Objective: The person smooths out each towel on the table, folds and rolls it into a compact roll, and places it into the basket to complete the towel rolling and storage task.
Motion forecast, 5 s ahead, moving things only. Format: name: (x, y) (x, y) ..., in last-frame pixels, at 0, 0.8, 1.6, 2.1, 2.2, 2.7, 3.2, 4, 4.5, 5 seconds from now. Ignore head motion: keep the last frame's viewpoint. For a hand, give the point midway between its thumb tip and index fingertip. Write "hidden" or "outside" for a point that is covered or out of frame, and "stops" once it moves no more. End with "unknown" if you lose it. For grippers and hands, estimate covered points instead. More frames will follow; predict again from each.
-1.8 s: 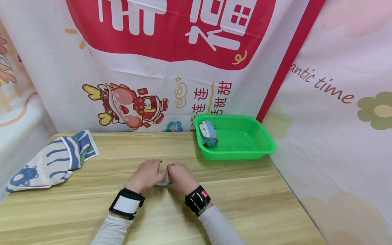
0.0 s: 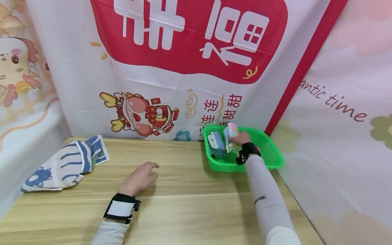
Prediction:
pastel multicolored rolled towel: (232, 136) (228, 143) (233, 145) stops
blue and white striped towel: (66, 164) (66, 164) (66, 164) (68, 162) (68, 163) (91, 165) (126, 177) (161, 179) (168, 169) (175, 182)
left hand: (156, 169) (154, 170) (95, 167) (70, 177) (69, 176) (93, 168) (128, 161) (144, 164) (131, 158) (134, 186)
right hand: (230, 139) (225, 150) (220, 129) (207, 142) (206, 145) (183, 158) (165, 168) (172, 165) (190, 151) (202, 151)

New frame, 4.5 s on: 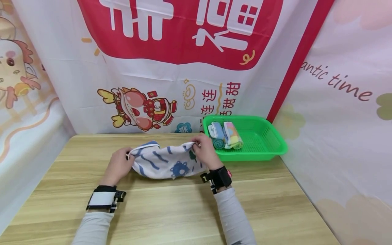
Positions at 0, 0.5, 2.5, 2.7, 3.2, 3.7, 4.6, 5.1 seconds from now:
blue and white striped towel: (167, 161) (173, 174) (156, 180) (156, 180) (159, 180) (158, 182) (161, 182) (163, 186)
left hand: (131, 153) (135, 179) (120, 196) (127, 175) (136, 152) (126, 158) (131, 170) (127, 173)
right hand: (188, 143) (200, 142) (185, 160) (188, 157) (211, 164) (215, 167) (216, 172) (222, 151)

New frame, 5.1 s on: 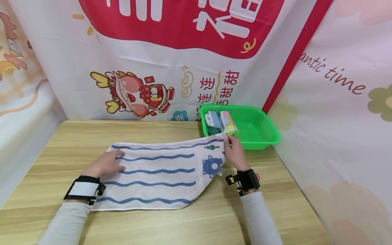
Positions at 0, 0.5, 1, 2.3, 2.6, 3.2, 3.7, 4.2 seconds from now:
blue and white striped towel: (162, 174) (157, 175) (162, 174) (160, 184) stops
left hand: (123, 161) (119, 160) (119, 160) (114, 159) (112, 153) (110, 152) (108, 154) (106, 155)
right hand: (219, 141) (212, 161) (218, 146) (208, 171) (201, 157) (203, 159) (202, 153) (207, 156)

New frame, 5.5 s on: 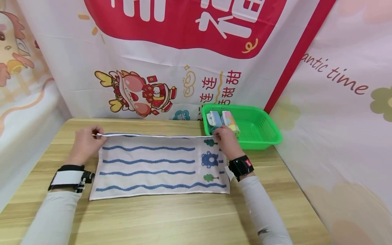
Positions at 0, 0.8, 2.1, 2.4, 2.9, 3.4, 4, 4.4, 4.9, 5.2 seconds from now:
blue and white striped towel: (160, 165) (160, 174) (163, 180) (163, 180) (163, 179) (169, 176) (186, 171) (194, 167) stops
left hand: (101, 137) (101, 166) (101, 191) (102, 189) (117, 168) (124, 172) (142, 166) (153, 162) stops
right hand: (211, 136) (216, 162) (216, 192) (214, 194) (196, 172) (203, 170) (219, 164) (229, 161) (244, 166) (242, 166)

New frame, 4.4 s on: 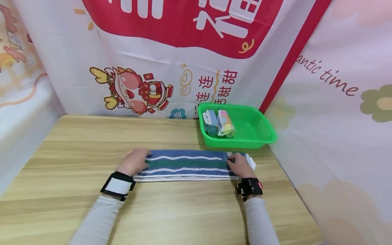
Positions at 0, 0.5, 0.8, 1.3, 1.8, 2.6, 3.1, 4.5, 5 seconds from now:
blue and white striped towel: (190, 165) (193, 165) (192, 165) (191, 165) (186, 165) (176, 165) (167, 164) (164, 161) (162, 163)
left hand: (148, 160) (147, 161) (147, 161) (147, 160) (147, 160) (146, 161) (146, 158) (152, 153) (136, 159)
right hand: (225, 160) (239, 165) (237, 164) (240, 159) (227, 150) (194, 142) (171, 140) (164, 143) (175, 156)

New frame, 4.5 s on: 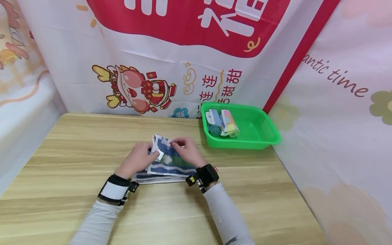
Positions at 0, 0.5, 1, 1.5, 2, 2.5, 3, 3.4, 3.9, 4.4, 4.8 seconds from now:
blue and white striped towel: (167, 162) (166, 163) (165, 165) (165, 162) (171, 156) (172, 158) (173, 154) (174, 153) (174, 153) stops
left hand: (155, 153) (139, 160) (137, 156) (161, 166) (172, 175) (167, 185) (169, 176) (169, 172) (170, 170) (169, 167) (168, 167)
right hand: (167, 144) (178, 156) (178, 161) (178, 164) (173, 169) (174, 171) (171, 176) (172, 172) (173, 167) stops

